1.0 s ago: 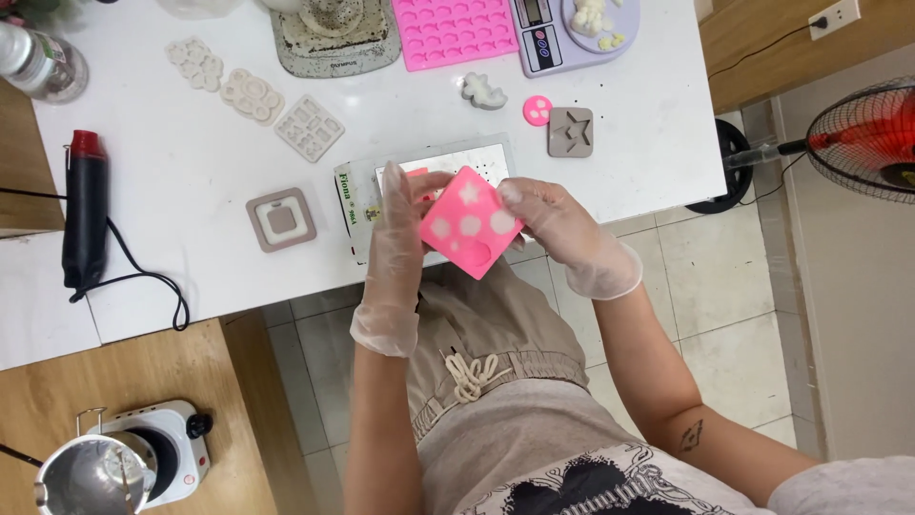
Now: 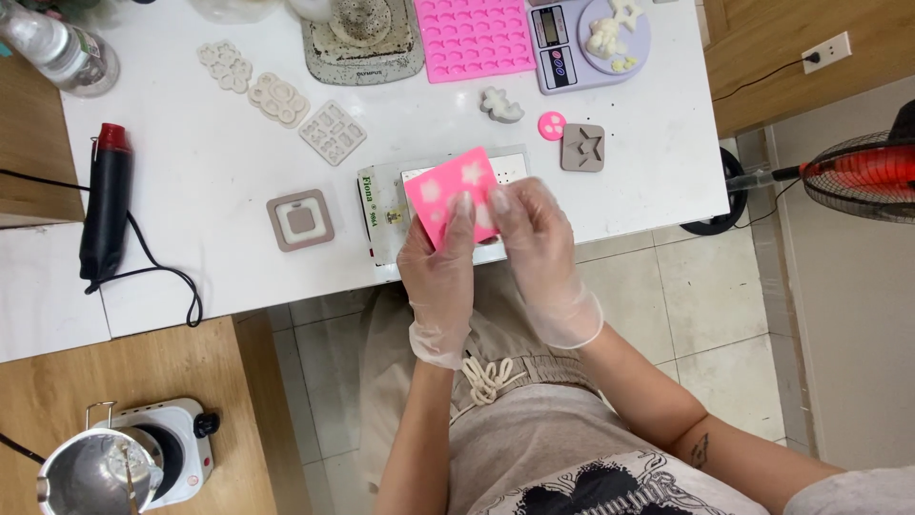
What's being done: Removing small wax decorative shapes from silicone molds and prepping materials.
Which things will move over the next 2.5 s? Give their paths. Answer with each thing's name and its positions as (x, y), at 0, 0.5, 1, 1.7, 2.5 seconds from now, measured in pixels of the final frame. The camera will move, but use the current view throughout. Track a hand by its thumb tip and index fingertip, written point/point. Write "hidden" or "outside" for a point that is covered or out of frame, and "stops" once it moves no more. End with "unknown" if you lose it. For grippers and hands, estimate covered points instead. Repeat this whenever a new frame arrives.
small pink square silicone mold: (453, 197) (434, 185) (428, 168) (398, 224) (419, 225)
small pale yellow wax flower: (619, 64) (619, 64) (619, 64) (590, 59) (586, 72)
left hand: (474, 204)/(462, 196) (455, 196)/(432, 188) (438, 166)/(433, 171) (403, 224)/(400, 224) (423, 227)/(422, 231)
right hand: (495, 192)/(491, 214) (473, 208)/(465, 186) (598, 113)/(614, 91) (573, 80)/(588, 61) (583, 90)/(590, 73)

